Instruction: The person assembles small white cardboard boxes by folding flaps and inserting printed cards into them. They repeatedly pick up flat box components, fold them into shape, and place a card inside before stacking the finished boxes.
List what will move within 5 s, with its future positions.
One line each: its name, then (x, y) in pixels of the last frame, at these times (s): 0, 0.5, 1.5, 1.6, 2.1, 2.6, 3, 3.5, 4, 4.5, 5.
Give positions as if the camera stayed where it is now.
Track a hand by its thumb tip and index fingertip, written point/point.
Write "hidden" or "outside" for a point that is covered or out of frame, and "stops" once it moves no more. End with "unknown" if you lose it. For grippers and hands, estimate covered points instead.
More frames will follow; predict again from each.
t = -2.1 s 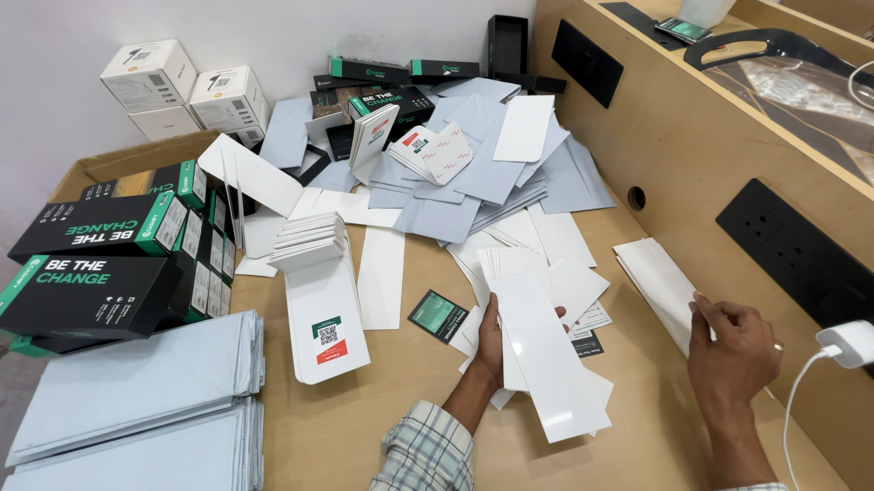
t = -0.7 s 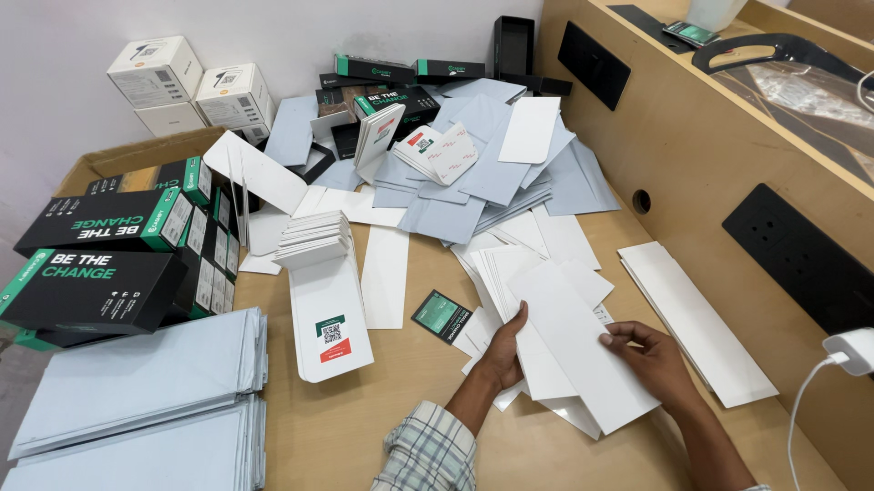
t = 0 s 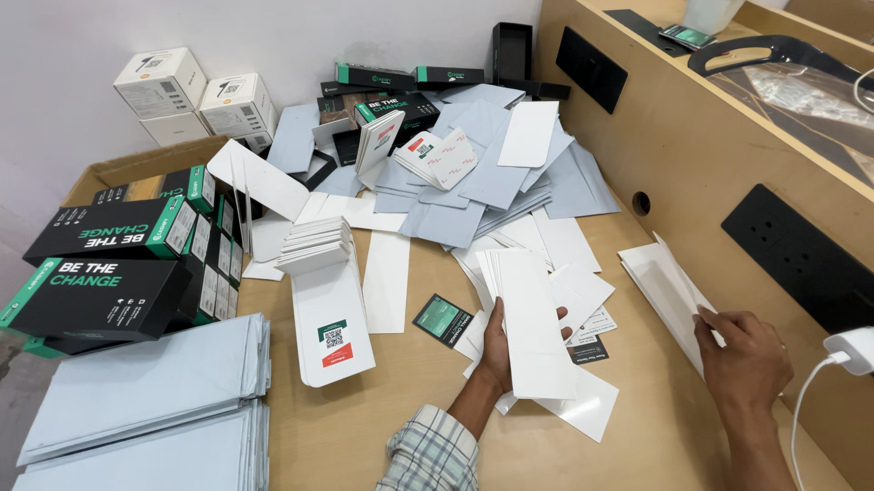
long white card: (534, 325) (536, 325) (562, 323) (579, 316) (687, 290) (689, 313) (687, 312) (683, 300) (683, 300) hidden hidden
long white card: hidden hidden hidden hidden (541, 330) (542, 330) (550, 327) (569, 335) (638, 287) (690, 297) (688, 308)
left hand: (499, 300)/(548, 294) (504, 297)/(554, 296) (537, 314)/(549, 313) (536, 313)/(550, 312) (534, 308)/(565, 309) (516, 302)/(559, 303) (526, 312)/(566, 312) (543, 325)/(549, 321) (527, 303)/(562, 307) (498, 297)/(553, 296) (508, 298)/(557, 297)
right hand: (703, 321)/(705, 320) (680, 333)/(681, 323) (599, 343)/(604, 341) (623, 329)/(626, 327) (718, 317)/(715, 310) (686, 342)/(690, 328) (675, 332)/(685, 322) (595, 356)/(602, 351) (673, 319)/(679, 307) (713, 327)/(706, 316) (671, 336)/(690, 323)

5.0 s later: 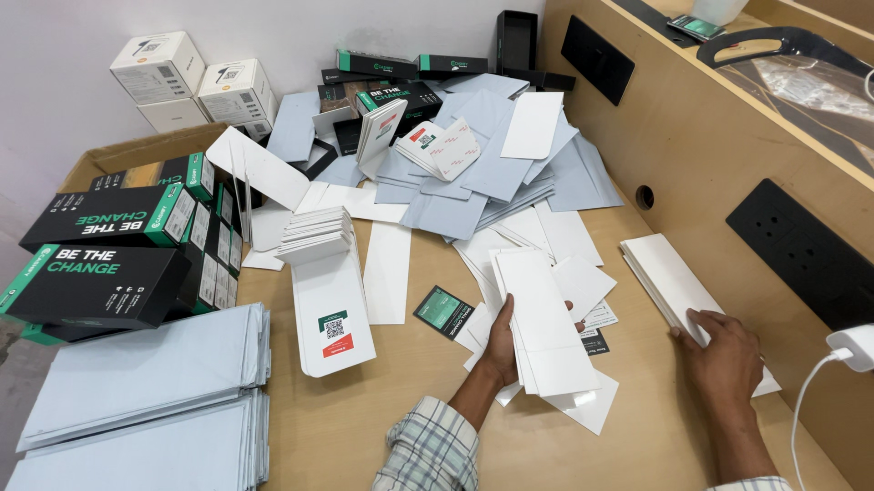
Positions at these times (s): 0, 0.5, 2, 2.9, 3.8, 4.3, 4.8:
long white card: (546, 322) (553, 309) (691, 302) (690, 302) hidden hidden hidden
long white card: hidden hidden (545, 323) (569, 331) (688, 280) (690, 301) (687, 301)
left hand: (511, 291)/(559, 291) (541, 311)/(556, 312) (497, 293)/(560, 292) (546, 312)/(548, 305) (499, 290)/(558, 293) (497, 290)/(563, 295) (514, 291)/(573, 306)
right hand: (672, 332)/(692, 319) (626, 330)/(633, 315) (686, 327)/(690, 313) (599, 343)/(604, 342) (721, 313)/(720, 305) (692, 328)/(693, 321) (675, 327)/(689, 317)

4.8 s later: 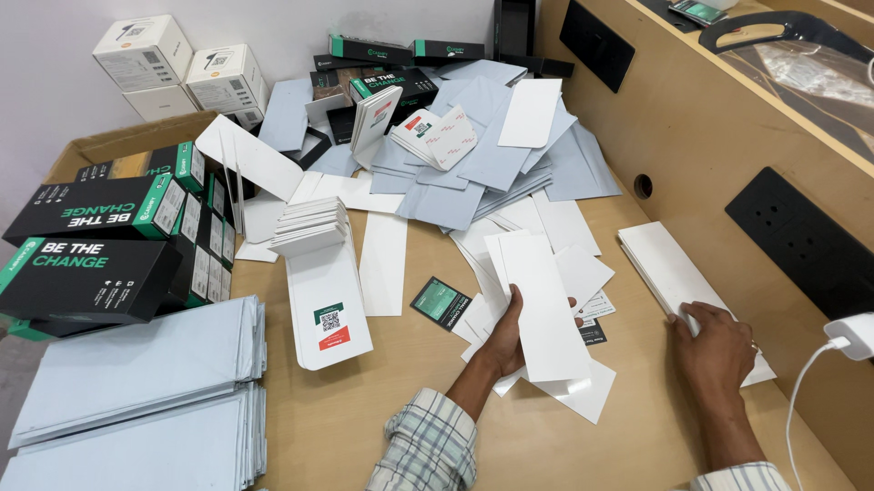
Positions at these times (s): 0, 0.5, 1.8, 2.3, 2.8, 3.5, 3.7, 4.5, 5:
bunch of white cards: (538, 307) (542, 309) (547, 303) (558, 309) (529, 312) hidden hidden hidden hidden
long white card: (545, 308) (553, 310) (692, 266) (698, 292) (698, 290) hidden hidden hidden hidden
long white card: hidden hidden (554, 299) (564, 305) (571, 303) (694, 270) (703, 283) stops
small bunch of white cards: hidden hidden hidden hidden hidden (558, 296) (567, 290) (565, 294) (579, 338)
left hand: (513, 282)/(572, 297) (545, 293)/(567, 294) (547, 306)/(565, 306) (558, 312)/(562, 303) (574, 322)/(574, 313) (576, 324)/(572, 292) (567, 309)/(557, 268) (566, 342)/(524, 279) (564, 314)/(569, 317)
right hand: (674, 317)/(687, 307) (601, 330)/(606, 321) (711, 309)/(704, 287) (680, 323)/(694, 312) (599, 335)/(603, 321) (719, 307)/(708, 291) (714, 318)/(703, 297) (681, 325)/(689, 306) (644, 315)/(663, 297)

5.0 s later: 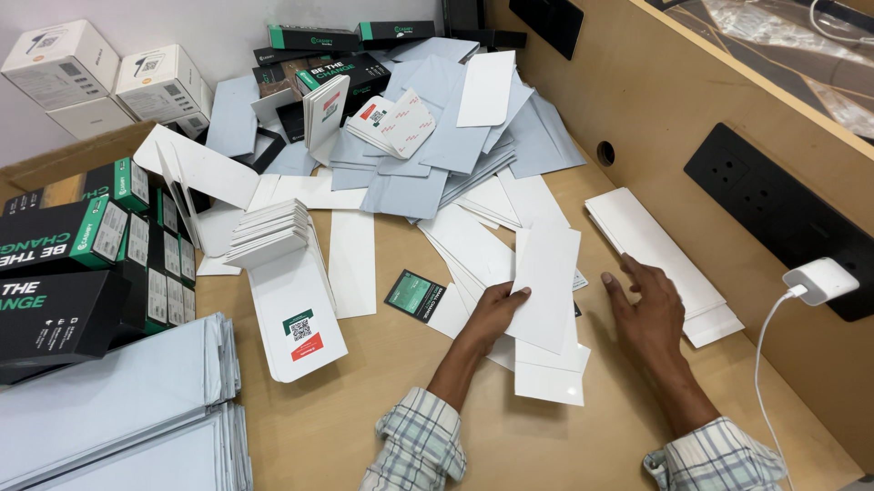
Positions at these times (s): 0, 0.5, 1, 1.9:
small bunch of white cards: (548, 312) (553, 308) (538, 296) (540, 292)
long white card: (546, 291) (568, 279) (554, 259) (645, 215)
left hand: (531, 290)/(537, 293) (549, 291)/(550, 283) (523, 279)/(530, 269) (519, 280)/(524, 266)
right hand: (605, 282)/(622, 262) (572, 303)/(580, 293) (572, 303)/(577, 293) (684, 260)/(679, 251)

